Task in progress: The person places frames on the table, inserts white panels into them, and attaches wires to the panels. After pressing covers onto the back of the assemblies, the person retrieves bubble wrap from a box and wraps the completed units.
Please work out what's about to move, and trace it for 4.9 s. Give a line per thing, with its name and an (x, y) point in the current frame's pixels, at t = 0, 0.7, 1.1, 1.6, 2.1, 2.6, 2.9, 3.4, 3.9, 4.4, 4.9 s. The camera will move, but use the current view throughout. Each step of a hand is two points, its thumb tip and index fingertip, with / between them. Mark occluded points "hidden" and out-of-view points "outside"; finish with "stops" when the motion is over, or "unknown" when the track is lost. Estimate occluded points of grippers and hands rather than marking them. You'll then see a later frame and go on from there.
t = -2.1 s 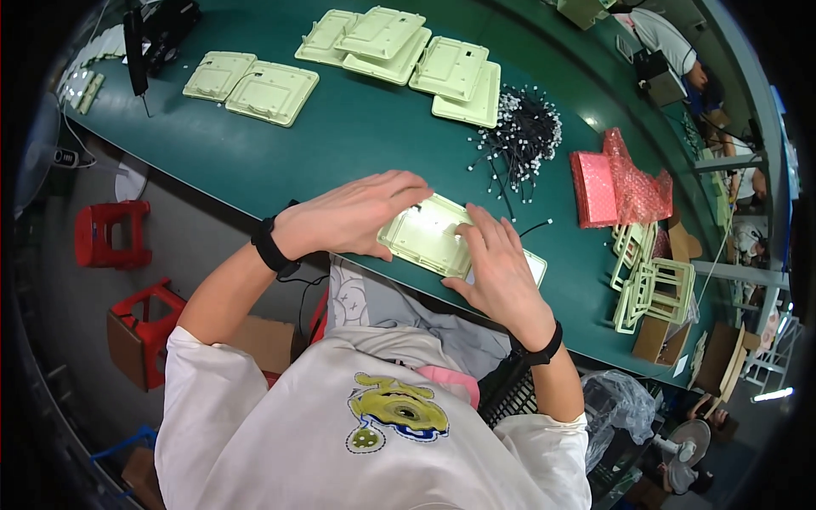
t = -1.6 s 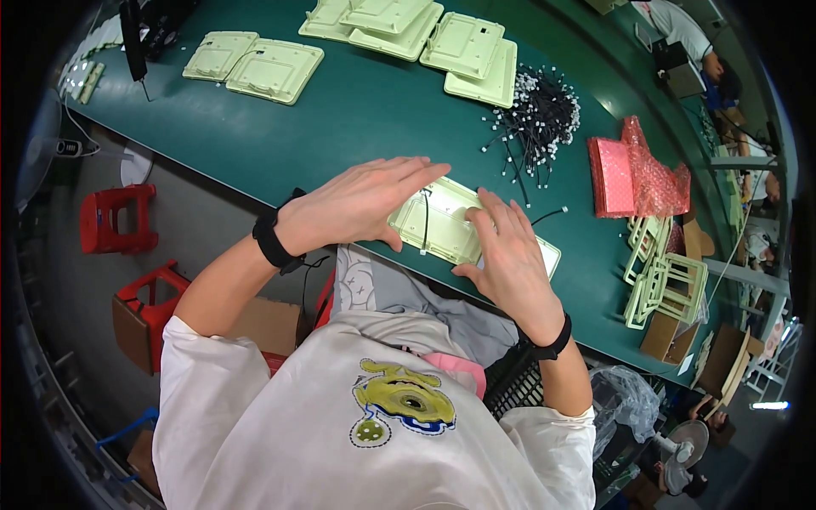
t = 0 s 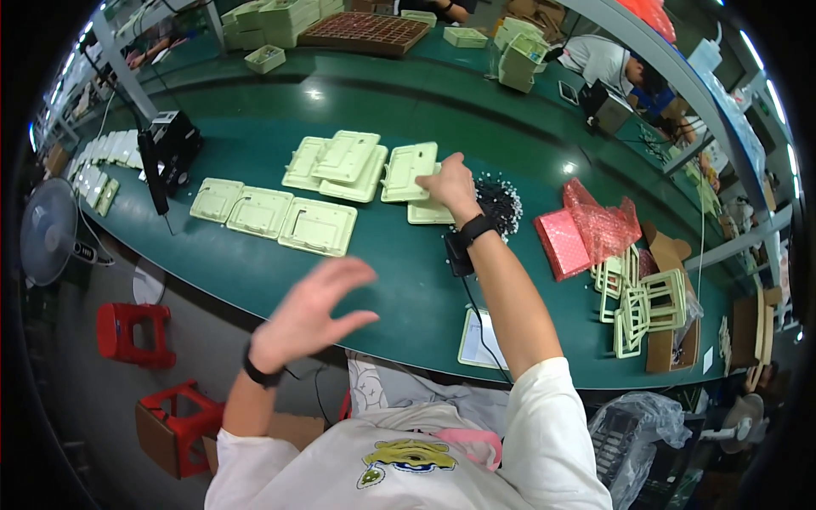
pale green back cover: (318, 226) (318, 226) (318, 226) (318, 226) (318, 226) (318, 226) (318, 226) (318, 226) (318, 226) (306, 213) (313, 213)
pale green back cover: (409, 172) (516, 340) (507, 333) (497, 340) (496, 337) (497, 337) (492, 336) (396, 296) (376, 251) (365, 237) (374, 237)
pale green assembled unit: (216, 200) (216, 200) (216, 200) (216, 200) (216, 200) (216, 200) (216, 200) (216, 200) (210, 199) (218, 178) (232, 178)
pale green assembled unit: (260, 212) (260, 212) (260, 212) (260, 212) (260, 212) (260, 212) (260, 212) (260, 212) (260, 212) (255, 196) (265, 195)
black wire with white plugs: (296, 222) (296, 222) (296, 222) (296, 222) (296, 222) (296, 222) (296, 222) (296, 222) (296, 222) (283, 206) hidden
black wire with white plugs: (479, 305) (497, 313) (504, 316) (493, 326) (493, 326) (493, 326) (504, 293) (398, 257) (377, 213) (364, 207) (367, 209)
left hand: (368, 320)/(372, 275) (489, 320)/(500, 316) (477, 322)/(495, 314) (457, 361)/(480, 319) (453, 360)/(476, 316) (451, 362)/(477, 318) (454, 359)/(478, 315) (374, 322)/(380, 260) (255, 248)/(211, 204) (243, 226)/(220, 184) (258, 263)/(244, 240)
right hand: (418, 175)/(443, 164) (538, 308)/(528, 307) (525, 305)/(514, 306) (512, 322)/(514, 311) (513, 373)/(509, 325) (515, 373)/(512, 327) (514, 375)/(510, 325) (430, 334)/(418, 283) (406, 289)/(399, 237) (385, 273)/(383, 224) (459, 311)/(464, 289)

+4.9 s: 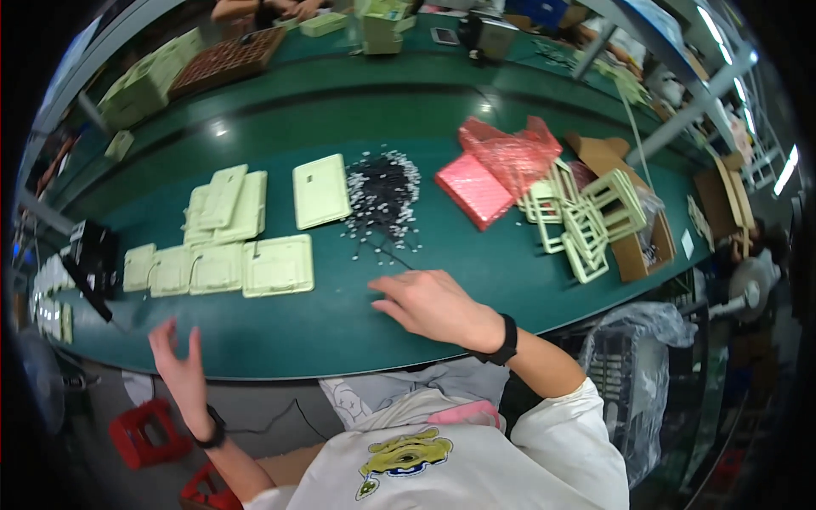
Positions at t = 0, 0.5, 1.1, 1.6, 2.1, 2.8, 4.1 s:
pale green open frame: hidden (561, 232) (473, 319) (390, 329) (364, 330) (369, 329) (362, 332)
pale green open frame: hidden hidden hidden hidden (608, 245) (456, 309) (456, 313)
left hand: (196, 335)/(176, 320) (432, 323)/(431, 319) (434, 330)/(457, 275) (367, 370)/(375, 322) (347, 366)/(349, 315) (354, 367)/(354, 311) (348, 366)/(348, 317)
right hand: (382, 308)/(378, 284) (538, 219)/(548, 215) (478, 281)/(464, 278) (503, 281)/(515, 268) (629, 243)/(634, 236) (434, 304)/(423, 278) (516, 202)/(526, 184)

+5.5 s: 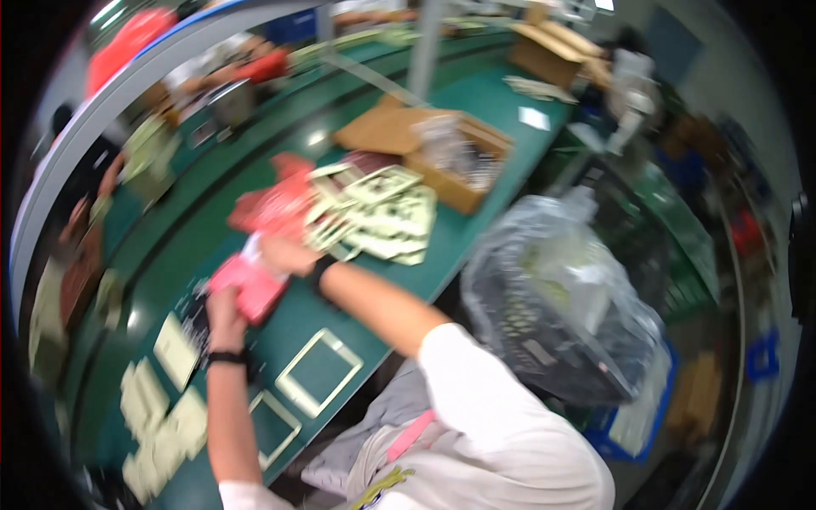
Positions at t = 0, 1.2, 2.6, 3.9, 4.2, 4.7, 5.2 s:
white panel: hidden (274, 205) (237, 389) (270, 424) stops
white panel: hidden (278, 207) (254, 368) (309, 378) (311, 384) (310, 386) (306, 388)
pink bubble wrap bag: (249, 286) (279, 242) (304, 211) stops
left hand: (238, 285)/(236, 273) (264, 259)/(258, 254) (231, 405)/(208, 350) (296, 441)/(273, 407) (297, 441)/(275, 407) (303, 439)/(280, 404) (327, 432)/(307, 402)
right hand: (258, 261)/(262, 260) (273, 215)/(274, 206) (294, 394)/(262, 340) (359, 375)/(312, 374) (361, 380)/(314, 380) (359, 385)/(314, 383) (352, 384)/(312, 382)

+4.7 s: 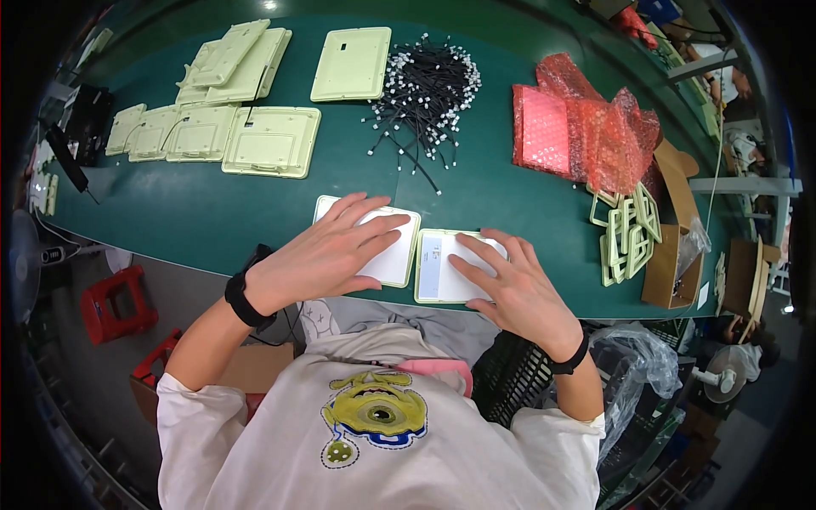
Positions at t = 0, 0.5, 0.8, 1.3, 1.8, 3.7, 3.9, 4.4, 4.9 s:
black wire with white plugs: hidden hidden hidden hidden hidden (368, 111) (358, 126) (342, 147) (329, 208)
black wire with white plugs: hidden hidden hidden hidden hidden (518, 214) (479, 231) (462, 248) (453, 272)
left hand: (370, 285)/(398, 236) (400, 305)/(424, 265) (401, 302)/(424, 268) (327, 285)/(324, 253) (341, 285)/(337, 252) (368, 143)/(365, 150) (370, 158)/(367, 164) (355, 196)/(351, 192) (326, 221)/(327, 212)
right hand: (481, 306)/(457, 261) (479, 299)/(456, 259) (476, 298)/(454, 259) (395, 280)/(378, 229) (387, 271)/(366, 222) (487, 216)/(482, 209) (458, 241)/(458, 235) (450, 250)/(449, 246) (453, 254)/(448, 250)

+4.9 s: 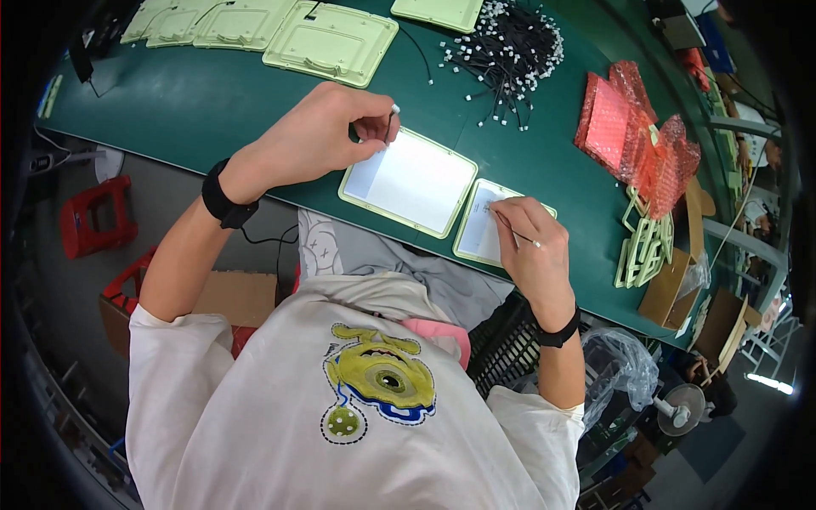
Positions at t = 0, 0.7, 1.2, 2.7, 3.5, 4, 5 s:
pale green back cover: (439, 10) (439, 10) (439, 10) (439, 10) (558, 16) (553, 62) (396, 170)
left hand: (376, 142)/(381, 132) (375, 141)/(384, 132) (377, 141)/(386, 136) (373, 110)/(372, 99) (458, 61)/(468, 48) (394, 120)/(404, 84) (352, 188)/(377, 138)
right hand: (499, 213)/(497, 208) (501, 212)/(500, 206) (499, 211)/(496, 207) (504, 224)/(502, 207) (603, 112)/(596, 58) (497, 167)/(549, 36) (421, 225)/(421, 161)

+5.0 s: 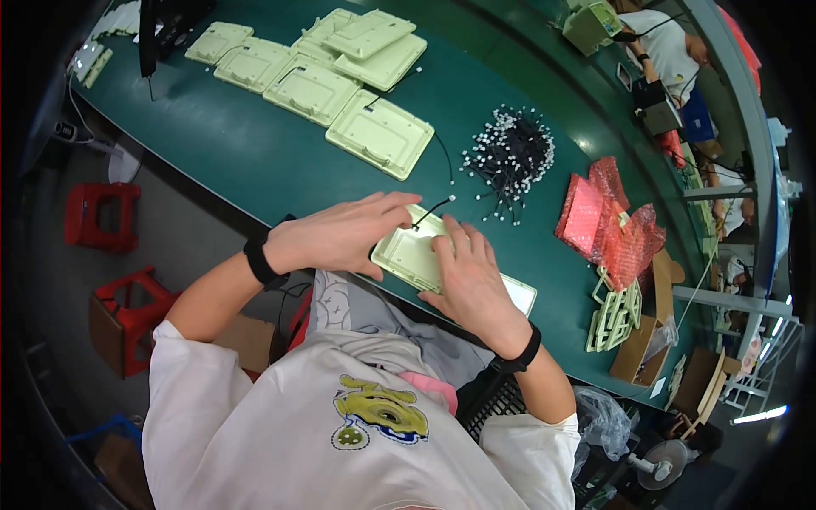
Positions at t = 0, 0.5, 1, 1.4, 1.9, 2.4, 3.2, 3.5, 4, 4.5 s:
pale green back cover: (418, 250) (420, 257) (419, 253) (407, 247) (211, 137) (188, 116) stops
pale green back cover: (370, 33) (370, 33) (370, 33) (370, 33) (370, 33) (378, 32) (509, 57) (595, 211) (504, 340) (498, 314)
black wire with white plugs: (432, 210) (432, 210) (432, 210) (431, 215) (274, 121) (182, 76) stops
black wire with white plugs: (498, 306) (498, 306) (498, 306) (498, 306) (498, 306) (498, 306) (498, 306) (498, 306) (461, 303) (476, 302)
left hand: (380, 259)/(407, 223) (373, 267)/(409, 225) (378, 273)/(412, 226) (384, 278)/(419, 235) (190, 174)/(217, 120) (369, 64)/(352, 22) (467, 102)/(490, 19) (515, 243)/(563, 181) (474, 317)/(489, 316) (454, 297)/(480, 263)
right hand: (429, 295)/(436, 244) (436, 300)/(441, 251) (433, 299)/(439, 251) (411, 295)/(421, 245) (468, 290)/(486, 248) (496, 225)/(510, 197) (545, 166)/(549, 142) (624, 229)/(635, 198) (503, 329)/(504, 302) (493, 299)/(495, 278)

